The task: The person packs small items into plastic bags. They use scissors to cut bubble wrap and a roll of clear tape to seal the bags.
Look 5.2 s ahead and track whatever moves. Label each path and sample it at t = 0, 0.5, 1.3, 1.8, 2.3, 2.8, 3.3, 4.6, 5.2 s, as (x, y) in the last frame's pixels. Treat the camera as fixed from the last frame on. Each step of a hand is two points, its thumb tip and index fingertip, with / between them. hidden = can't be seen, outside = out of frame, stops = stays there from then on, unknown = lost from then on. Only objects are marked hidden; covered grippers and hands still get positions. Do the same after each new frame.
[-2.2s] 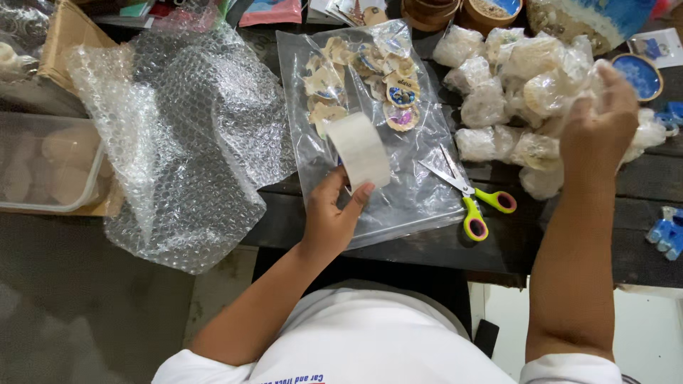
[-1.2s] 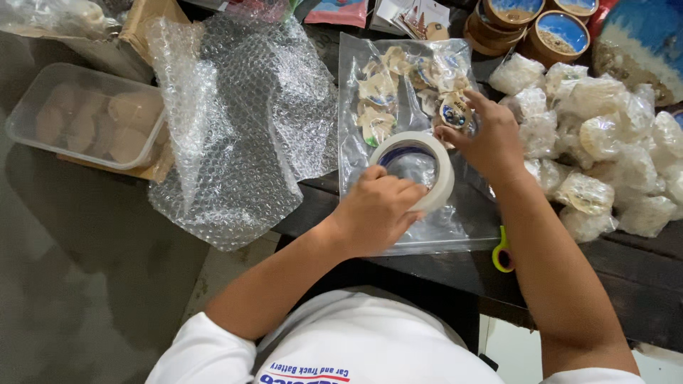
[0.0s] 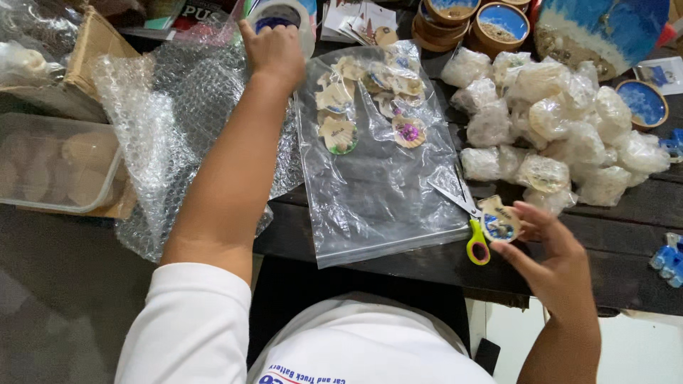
roll of clear tape: (280, 28) (281, 34) (386, 189) stops
scissors with lime-green handles: (475, 217) (475, 217) (475, 217) (475, 217) (538, 236) (539, 284) (437, 322) (391, 280) (398, 284)
bubble wrap sheet: (181, 139) (181, 139) (181, 139) (208, 156) (312, 166) (305, 166) (297, 164) (307, 170) (311, 172)
blue-painted shell ornament: (498, 221) (463, 234) (450, 207) stops
left hand: (293, 52)/(293, 39) (297, 55)/(294, 42) (323, 206)/(313, 146) (280, 192)/(279, 182) (363, 281)/(361, 277) (336, 274)/(367, 254) (358, 231)/(379, 245) (382, 246)/(388, 250) (376, 237)/(428, 251)
right hand: (496, 247)/(515, 207) (464, 258)/(477, 222) (444, 225)/(468, 197) (477, 217)/(472, 212) (554, 270)/(567, 241) (545, 319)/(562, 299) (483, 351)/(430, 325) (412, 307)/(393, 300) (418, 316)/(397, 304)

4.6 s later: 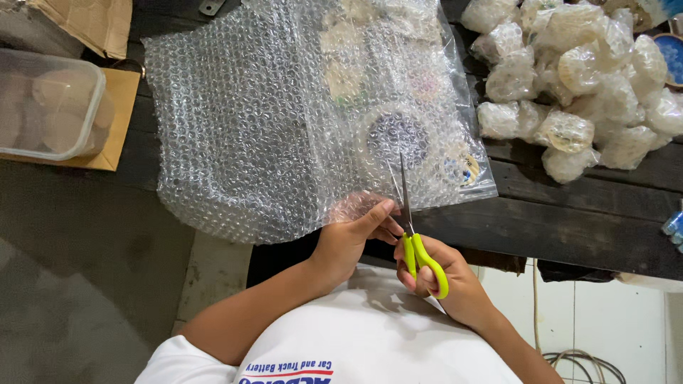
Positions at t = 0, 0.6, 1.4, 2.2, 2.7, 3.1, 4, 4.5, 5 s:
scissors with lime-green handles: (411, 234) (420, 235) (425, 235) (416, 233) (420, 233) (419, 229) (420, 209) (426, 199) (459, 201)
bubble wrap sheet: (309, 117) (315, 117) (320, 117) (317, 115) (320, 116) (321, 116) (317, 121) (313, 126) (362, 124)
left hand: (388, 205)/(394, 210) (385, 193)/(437, 211) (409, 199)/(416, 218) (398, 192)/(398, 202) (402, 196)/(398, 205) (405, 194)/(403, 221) (401, 207)/(408, 225) (401, 206)/(420, 209) (396, 348)/(422, 329)
right hand: (419, 267)/(397, 260) (427, 277)/(402, 264) (442, 277)/(406, 262) (425, 281)/(401, 261) (439, 279)/(404, 259) (435, 276)/(400, 247) (428, 249)/(402, 237) (444, 232)/(406, 228) (465, 244)/(443, 232)

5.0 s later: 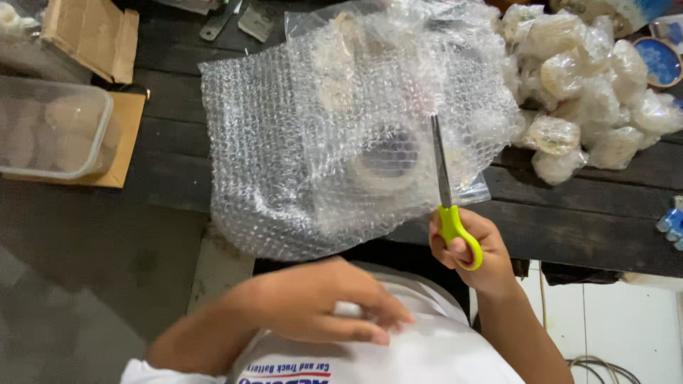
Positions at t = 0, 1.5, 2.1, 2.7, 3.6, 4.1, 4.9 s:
scissors with lime-green handles: (447, 203) (417, 252) (417, 217) (412, 210) (407, 208) (410, 203) (404, 193)
bubble wrap sheet: (352, 133) (328, 135) (321, 141) (309, 131) (320, 124) stops
left hand: (385, 343)/(412, 326) (357, 171)/(359, 163) (388, 215)/(398, 217) (388, 218)/(396, 224) (401, 214)/(396, 200) (407, 219)/(396, 201) (396, 205)/(394, 196)
right hand: (454, 244)/(435, 234) (455, 286)/(398, 286) (436, 241)/(397, 246) (416, 247)/(398, 243) (421, 236)/(391, 235) (431, 237)/(391, 228) (414, 227)/(388, 222)

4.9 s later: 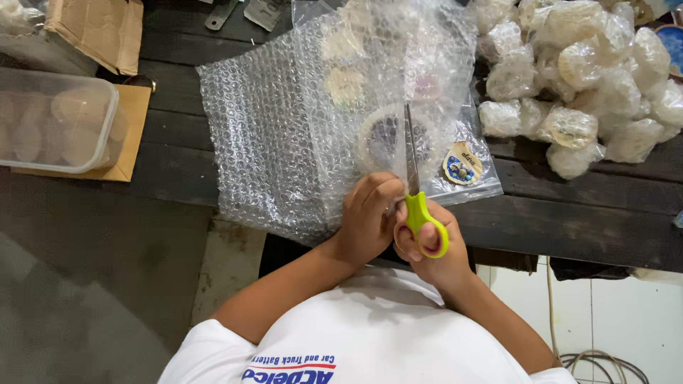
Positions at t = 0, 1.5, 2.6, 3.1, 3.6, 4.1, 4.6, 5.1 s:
scissors with lime-green handles: (414, 189) (424, 223) (419, 215) (424, 212) (426, 211) (429, 206) (435, 196) (446, 181)
bubble wrap sheet: (329, 117) (336, 120) (330, 123) (330, 122) (328, 121) (335, 121) (336, 122) (342, 122)
left hand: (406, 201)/(405, 193) (397, 183)/(384, 190) (404, 189)/(405, 185) (400, 189)/(409, 188) (398, 188)/(410, 188) (405, 193)/(417, 191) (406, 199)/(420, 196) (411, 201)/(423, 197)
right hand: (425, 224)/(397, 219) (442, 262)/(396, 244) (423, 261)/(402, 248) (430, 258)/(414, 247) (431, 256)/(413, 245) (428, 250)/(414, 239) (432, 240)/(420, 231) (464, 216)/(429, 213)

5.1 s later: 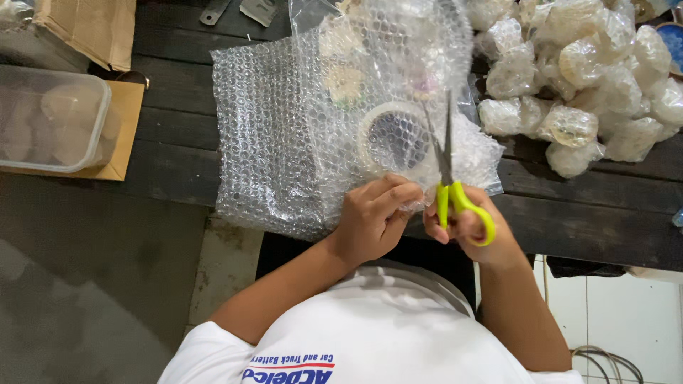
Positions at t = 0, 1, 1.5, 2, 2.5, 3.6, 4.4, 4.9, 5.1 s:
scissors with lime-green handles: (447, 179) (456, 161) (460, 162) (449, 201) (523, 208) (460, 171) (468, 148) (468, 134) (467, 133)
bubble wrap sheet: (341, 119) (344, 118) (343, 117) (315, 119) (299, 108) (371, 127) (368, 136) (365, 125) (367, 124)
left hand: (411, 200)/(424, 196) (412, 201)/(428, 199) (413, 199)/(430, 196) (361, 187)/(366, 177) (330, 165)/(332, 136) outside/(481, 4) (420, 61)/(406, 40) (429, 59)/(405, 40) (427, 57)/(413, 63)
right hand: (465, 215)/(430, 212) (474, 192)/(434, 198) (486, 205)/(432, 195) (445, 244)/(427, 220) (540, 263)/(478, 221) (464, 216)/(453, 211) (457, 195)/(475, 198) (484, 173)/(463, 186) (477, 173)/(473, 188)

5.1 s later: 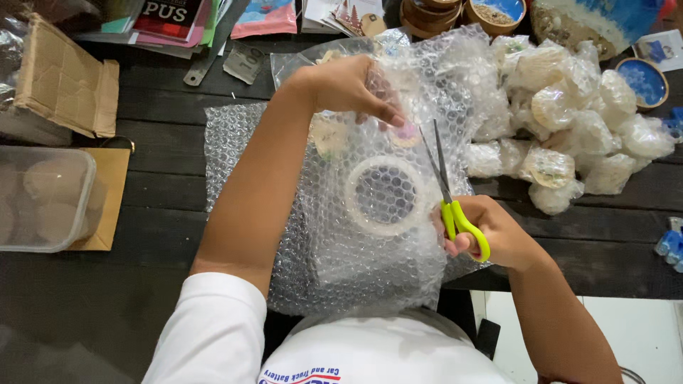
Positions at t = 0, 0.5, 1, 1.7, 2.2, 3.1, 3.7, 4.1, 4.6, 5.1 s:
scissors with lime-green handles: (447, 197) (444, 194) (443, 187) (439, 172) (439, 171) (434, 170) (435, 167) (443, 168) stops
bubble wrap sheet: (350, 187) (343, 184) (342, 181) (338, 182) (341, 180) (341, 182) (343, 179) stops
left hand: (403, 124)/(390, 126) (412, 133)/(388, 133) (411, 126)/(380, 73) (412, 138)/(388, 95) (416, 124)/(396, 130) (418, 125)/(398, 131) (415, 120)/(394, 127) (421, 117)/(392, 126) (418, 114)/(390, 124) (422, 122)/(399, 129)
right hand: (459, 243)/(458, 248) (446, 243)/(448, 238) (433, 231)/(457, 233) (433, 214)/(457, 220) (448, 210)/(441, 220) (425, 214)/(444, 219) (439, 207)/(425, 203) (443, 207)/(445, 216) (458, 212)/(439, 205) (469, 204)/(442, 213)

